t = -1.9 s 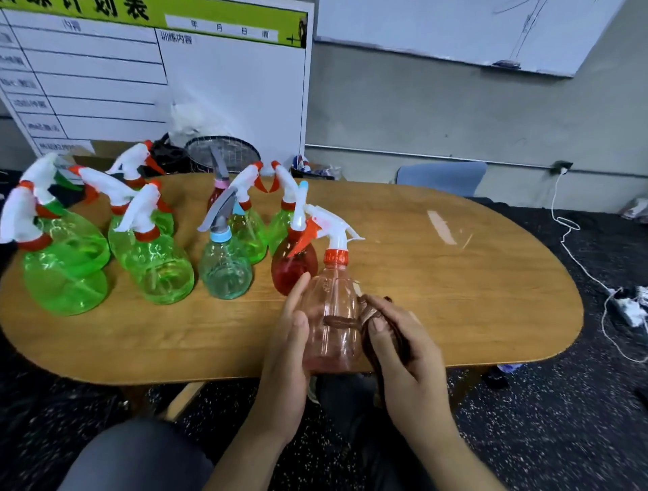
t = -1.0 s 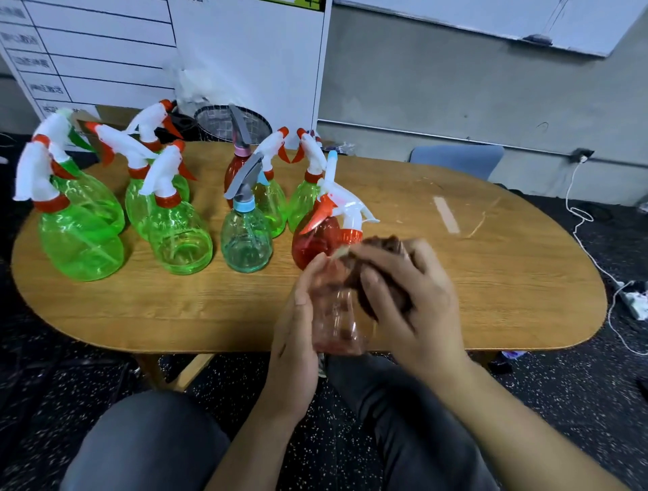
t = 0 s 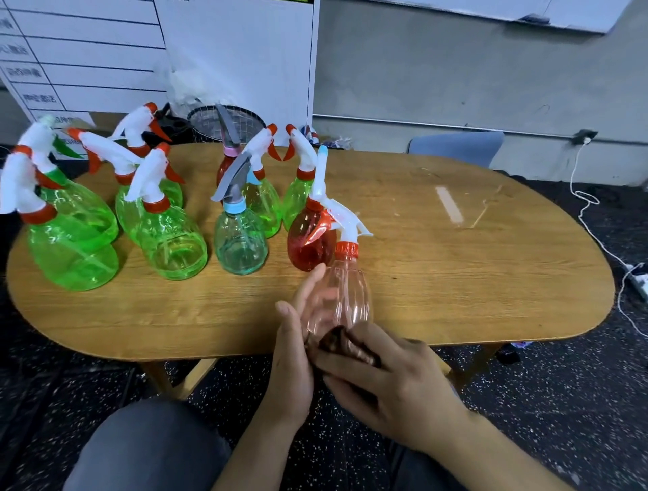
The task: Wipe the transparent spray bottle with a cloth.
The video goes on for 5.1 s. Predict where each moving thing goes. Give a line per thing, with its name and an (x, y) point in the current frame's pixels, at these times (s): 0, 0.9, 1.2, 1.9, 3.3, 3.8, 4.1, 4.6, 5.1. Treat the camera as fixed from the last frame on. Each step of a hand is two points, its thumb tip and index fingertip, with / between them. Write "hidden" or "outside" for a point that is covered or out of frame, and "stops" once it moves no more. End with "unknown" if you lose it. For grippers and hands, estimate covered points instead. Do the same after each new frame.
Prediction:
transparent pink spray bottle: (340, 292) (361, 302) (340, 294) (343, 292) (362, 309) (344, 299) (337, 288) (342, 293) (340, 295)
brown cloth: (347, 349) (383, 283) (352, 354) (358, 347) (396, 339) (370, 299) (372, 308) (347, 339) (360, 318)
left hand: (302, 296)/(326, 263) (338, 308)/(348, 273) (315, 304)/(324, 266) (316, 302)/(329, 267) (333, 308)/(348, 274) (318, 296)/(332, 268) (306, 294)/(319, 258) (311, 299)/(327, 269) (307, 302)/(322, 269)
right hand: (331, 368)/(318, 348) (379, 275)/(365, 256) (337, 372)/(324, 352) (342, 359)/(334, 332) (400, 325)/(395, 308) (354, 301)/(346, 275) (356, 317)/(344, 289) (332, 354)/(320, 331) (344, 329)/(332, 302)

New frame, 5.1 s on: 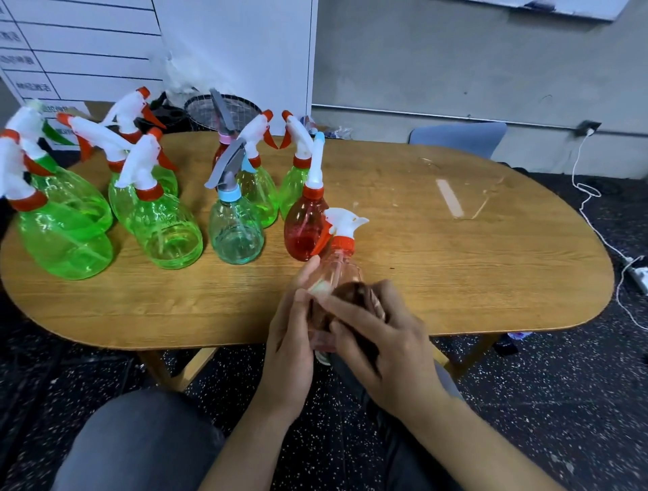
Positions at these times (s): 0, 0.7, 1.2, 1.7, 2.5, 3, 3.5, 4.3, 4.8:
brown cloth: (355, 307) (387, 302) (394, 277) (349, 316) (375, 258) (356, 314) (382, 305) (353, 310) (367, 283)
left hand: (302, 291)/(318, 258) (305, 277)/(324, 255) (324, 286)/(324, 250) (301, 286)/(310, 249) (308, 282)/(314, 246) (294, 284)/(306, 246) (307, 278)/(314, 249) (305, 288)/(315, 253) (316, 290)/(325, 255)
right hand: (339, 317)/(328, 290) (391, 296)/(382, 279) (385, 264)/(379, 239) (334, 331)/(326, 303) (364, 251)/(359, 228) (348, 324)/(338, 294) (385, 297)/(376, 280) (336, 321)/(329, 290) (351, 287)/(345, 256)

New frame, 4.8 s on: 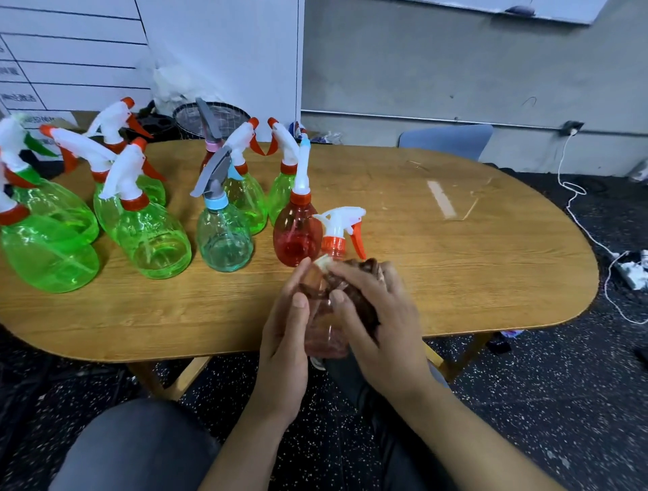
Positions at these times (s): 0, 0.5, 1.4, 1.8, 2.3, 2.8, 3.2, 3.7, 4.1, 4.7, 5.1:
transparent pink spray bottle: (329, 291) (335, 291) (340, 295) (342, 298) (333, 293) (331, 289) (325, 291) (329, 288) (349, 293) (331, 287) (317, 286)
brown cloth: (354, 288) (366, 281) (381, 305) (369, 274) (368, 278) (364, 306) (338, 333) (388, 308) (390, 294) (365, 289) (329, 335)
left hand: (304, 296)/(312, 261) (308, 294)/(315, 260) (306, 296)/(320, 265) (325, 299)/(325, 260) (309, 299)/(313, 260) (307, 294)/(313, 258) (297, 297)/(303, 261) (349, 308)/(310, 253) (325, 302)/(328, 264) (305, 296)/(317, 260) (281, 292)/(296, 257)
right hand: (338, 292)/(332, 261) (353, 277)/(344, 252) (380, 299)/(375, 281) (359, 261)/(351, 245) (354, 278)/(346, 251) (347, 317)/(339, 285) (323, 351)/(310, 322) (383, 297)/(378, 290) (383, 280)/(380, 261) (352, 299)/(344, 270) (312, 355)/(299, 331)

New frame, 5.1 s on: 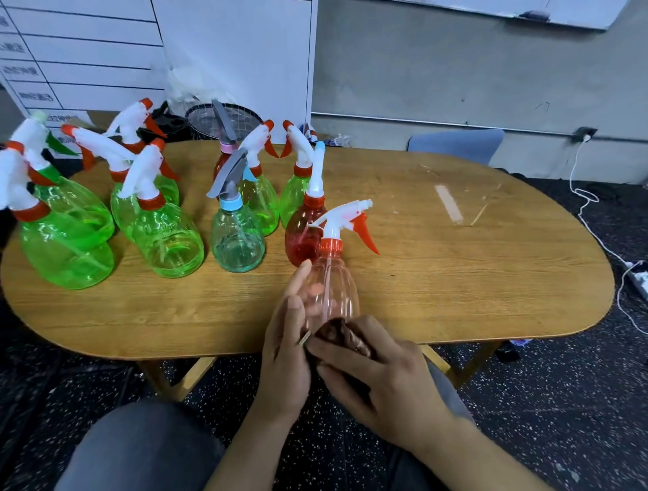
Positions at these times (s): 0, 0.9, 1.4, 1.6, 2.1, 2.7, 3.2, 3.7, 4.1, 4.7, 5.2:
transparent pink spray bottle: (330, 290) (335, 285) (345, 291) (355, 299) (338, 287) (346, 292) (341, 296) (348, 297) (354, 300) (334, 290) (333, 290)
brown cloth: (342, 339) (393, 308) (390, 318) (394, 281) (369, 315) (380, 307) (346, 345) (390, 322) (401, 323) (350, 340) (344, 344)
left hand: (295, 294)/(310, 260) (326, 299)/(313, 250) (329, 299)/(325, 259) (334, 307)/(335, 266) (315, 292)/(319, 257) (323, 294)/(328, 262) (312, 298)/(320, 266) (362, 314)/(329, 263) (332, 312)/(330, 270) (305, 298)/(311, 260) (305, 297)/(312, 261)
right hand: (325, 359)/(312, 334) (392, 296)/(384, 277) (379, 311)/(378, 289) (384, 266)/(378, 248) (358, 327)/(346, 298) (368, 315)/(358, 289) (332, 363)/(320, 342) (391, 314)/(379, 293) (398, 311)/(392, 285) (334, 362)/(321, 335) (331, 365)/(319, 336)

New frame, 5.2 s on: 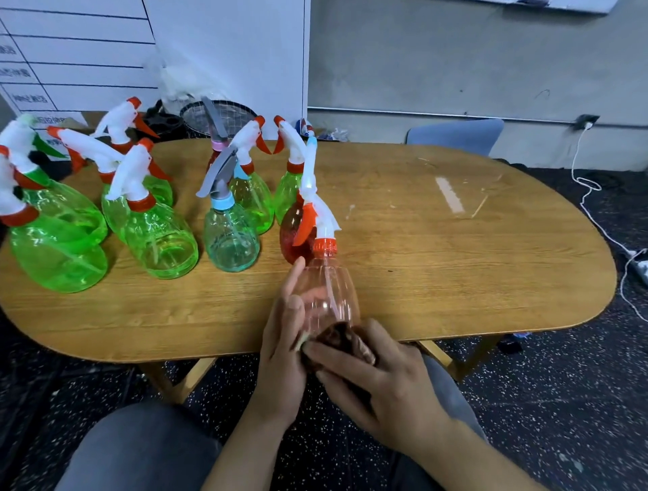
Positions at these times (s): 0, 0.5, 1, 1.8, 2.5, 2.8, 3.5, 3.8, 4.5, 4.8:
transparent pink spray bottle: (327, 289) (328, 287) (343, 289) (338, 297) (345, 296) (351, 299) (352, 296) (347, 295) (345, 292) (356, 298)
brown cloth: (339, 343) (342, 327) (388, 305) (384, 287) (379, 241) (365, 238) (374, 227) (383, 232) (396, 246) (392, 222)
left hand: (299, 297)/(306, 259) (301, 292)/(307, 256) (308, 292)/(319, 261) (352, 327)/(318, 272) (359, 330)/(328, 272) (365, 336)/(334, 275) (363, 335)/(332, 273) (359, 334)/(327, 272) (359, 331)/(326, 271) (367, 337)/(335, 273)
right hand: (326, 365)/(313, 336) (330, 344)/(321, 314) (381, 299)/(380, 282) (372, 277)/(372, 260) (365, 241)/(361, 226) (353, 236)/(350, 219) (364, 225)/(364, 209) (371, 231)/(370, 216) (380, 241)/(380, 226) (382, 216)/(382, 199)

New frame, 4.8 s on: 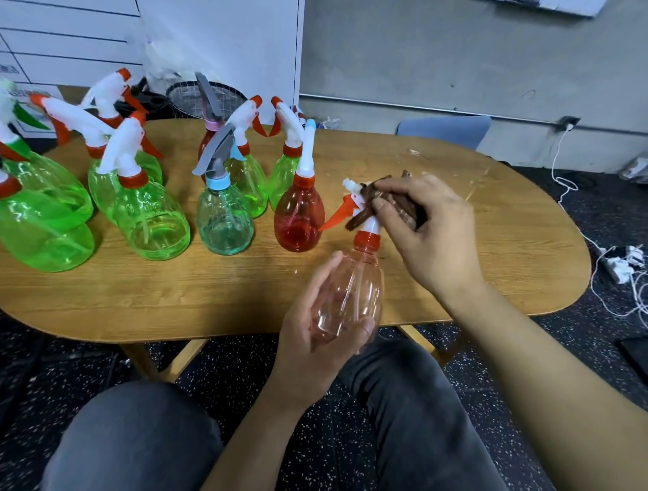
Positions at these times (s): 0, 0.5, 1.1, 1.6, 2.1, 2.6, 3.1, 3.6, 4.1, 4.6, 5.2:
transparent pink spray bottle: (352, 279) (348, 280) (346, 280) (333, 250) outside hidden hidden (582, 4) (391, 200) (333, 257) (326, 259)
brown cloth: (390, 206) (378, 199) (381, 199) (415, 242) (553, 161) hidden hidden outside (470, 249) (378, 224) (350, 211)
left hand: (362, 318)/(332, 255) (358, 314)/(326, 256) (357, 319)/(329, 259) (351, 290)/(304, 223) (472, 39)/outside unknown
right hand: (380, 200)/(381, 183) (366, 186)/(356, 179) (367, 191)/(361, 187) (401, 219)/(393, 211) (571, 88)/(535, 73) unknown

